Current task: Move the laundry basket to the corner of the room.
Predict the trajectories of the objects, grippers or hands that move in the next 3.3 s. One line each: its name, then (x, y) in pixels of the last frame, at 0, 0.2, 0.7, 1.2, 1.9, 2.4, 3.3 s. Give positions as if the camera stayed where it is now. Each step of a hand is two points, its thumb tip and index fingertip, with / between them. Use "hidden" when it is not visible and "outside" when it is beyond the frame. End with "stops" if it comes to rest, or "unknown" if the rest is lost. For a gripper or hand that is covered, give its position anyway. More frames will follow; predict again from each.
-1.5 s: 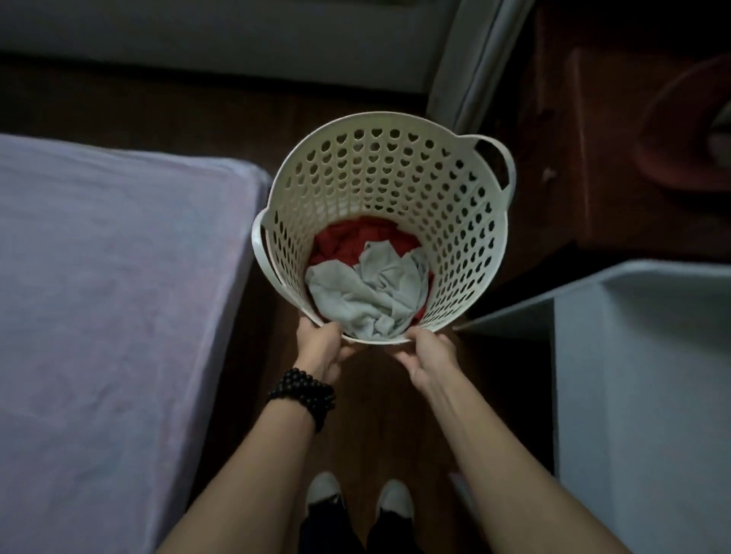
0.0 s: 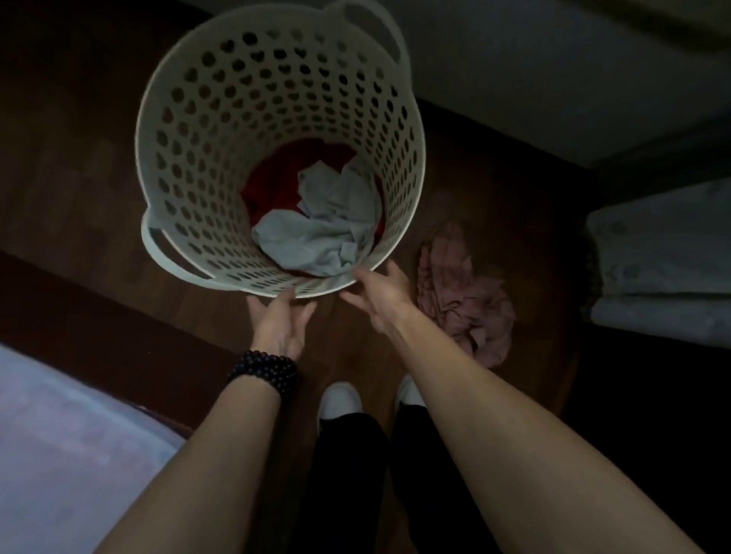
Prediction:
white perforated laundry basket: (282, 154) (269, 171) (269, 171) (269, 171) (269, 171) (238, 137) outside
crumpled pink garment: (465, 299) (465, 299) (458, 302) (471, 294) outside (251, 198) (122, 96)
left hand: (298, 293)/(273, 281) (380, 313)/(350, 294) (450, 316)/(468, 270) (476, 287)/(481, 267) outside (281, 266)/(278, 295) (129, 201)/(115, 188)
right hand: (349, 271)/(364, 256) (412, 275)/(413, 273) (453, 331)/(481, 300) (498, 314)/(497, 287) (318, 5)/outside (301, 248)/(319, 259) (192, 125)/(211, 116)

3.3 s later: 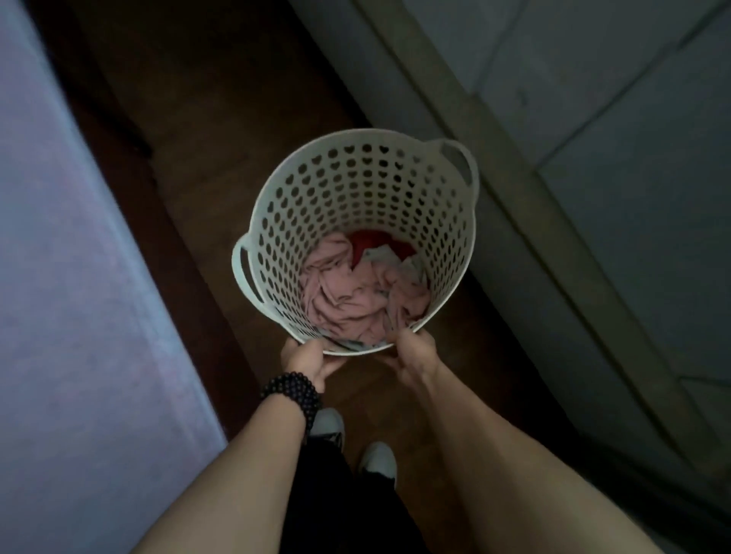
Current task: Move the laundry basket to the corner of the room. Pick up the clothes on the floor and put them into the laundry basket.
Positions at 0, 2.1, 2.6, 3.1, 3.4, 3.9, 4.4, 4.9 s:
white perforated laundry basket: (361, 242) outside outside outside outside outside hidden hidden
crumpled pink garment: (359, 292) outside outside outside outside hidden hidden hidden
left hand: (331, 352)/(321, 326) outside unknown
right hand: (386, 342)/(391, 326) outside unknown

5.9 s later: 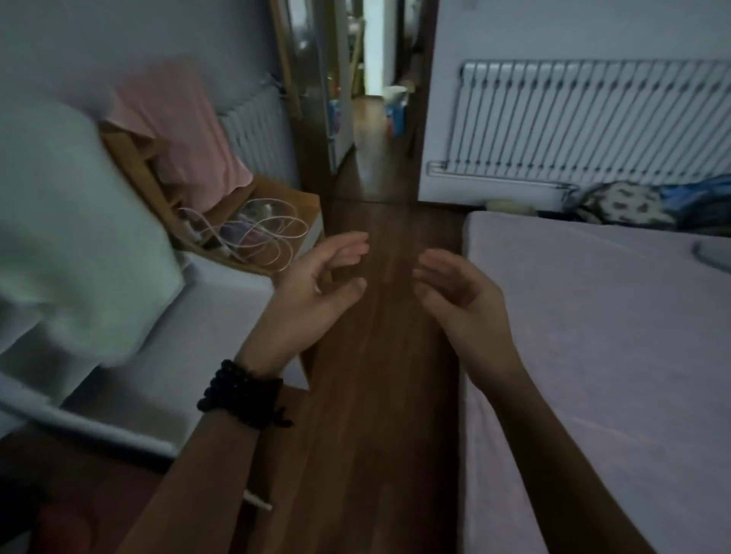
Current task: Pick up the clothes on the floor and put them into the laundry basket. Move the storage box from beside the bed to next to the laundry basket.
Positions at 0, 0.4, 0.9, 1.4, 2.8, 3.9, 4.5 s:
pale yellow square storage box: (511, 208) (511, 208) (511, 208) (511, 208) (511, 208) (533, 187) (567, 112)
left hand: (362, 280)/(364, 233) (385, 194)/(394, 164) (400, 108)/(407, 86) (436, 74)/(445, 60) (510, 132)/(513, 137) (510, 176)/(512, 178) (532, 107)/(544, 109)
right hand: (418, 289)/(425, 251) (430, 207)/(437, 187) (426, 118)/(432, 104) (450, 79)/(458, 71) (510, 135)/(511, 139) (511, 183)/(511, 188) (528, 106)/(528, 113)

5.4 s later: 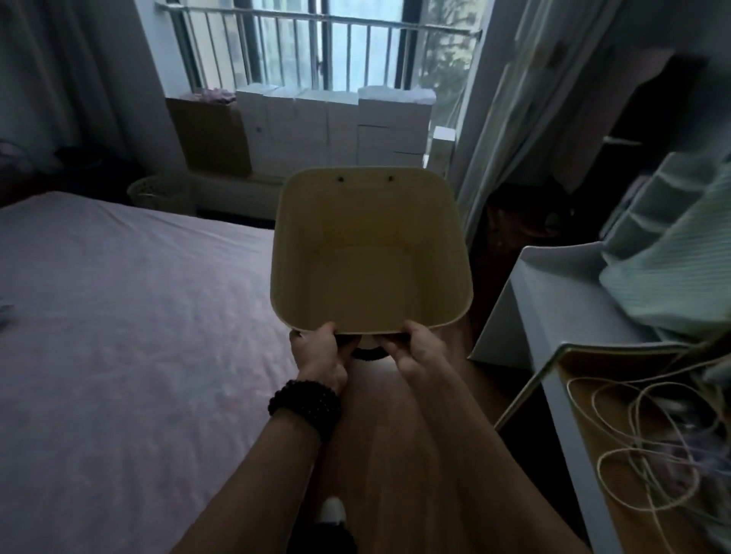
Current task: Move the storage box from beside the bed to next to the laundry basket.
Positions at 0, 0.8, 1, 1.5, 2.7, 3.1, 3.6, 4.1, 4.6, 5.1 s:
pale yellow square storage box: (371, 254) (412, 149) (403, 129) (377, 108) (240, 103) (201, 110) (180, 140) (202, 192) (208, 197) (212, 193)
left hand: (345, 327)/(324, 317) (394, 180)/(385, 181) (390, 155)/(382, 151) (373, 129)/(366, 133) (261, 111)/(257, 108) (220, 115)/(213, 119) (197, 144)/(192, 145) (215, 197)/(212, 201) (226, 204)/(223, 210) (229, 198)/(226, 199)
right hand: (391, 326)/(391, 322) (420, 183)/(422, 179) (412, 159)/(414, 155) (390, 128)/(391, 125) (267, 107)/(266, 108) (226, 112)/(225, 115) (204, 140)/(203, 146) (221, 191)/(221, 194) (230, 197)/(227, 196) (235, 195)/(235, 199)

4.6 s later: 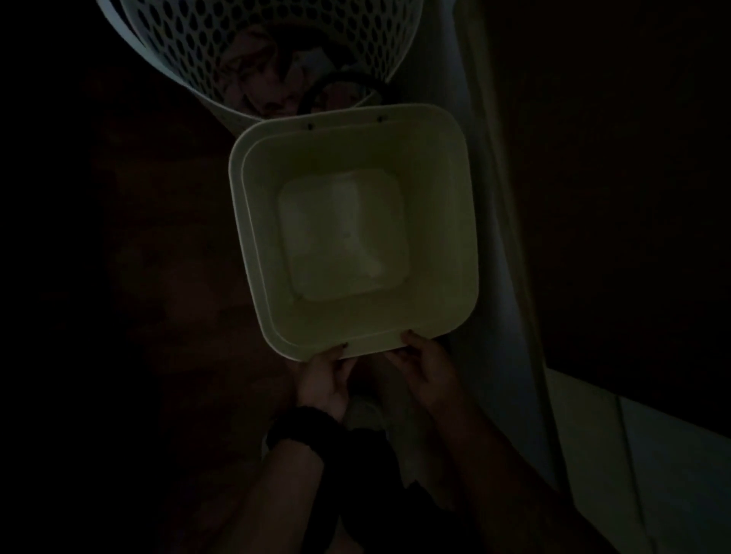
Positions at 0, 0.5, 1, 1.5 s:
pale yellow square storage box: (355, 231) (358, 266) (368, 243) (368, 217)
left hand: (346, 353)/(334, 334) (345, 405)/(339, 377) (350, 335)/(350, 319) (332, 322)/(337, 321)
right hand: (397, 339)/(396, 325) (400, 388)/(397, 365) (399, 328)/(396, 316) (405, 294)/(399, 297)

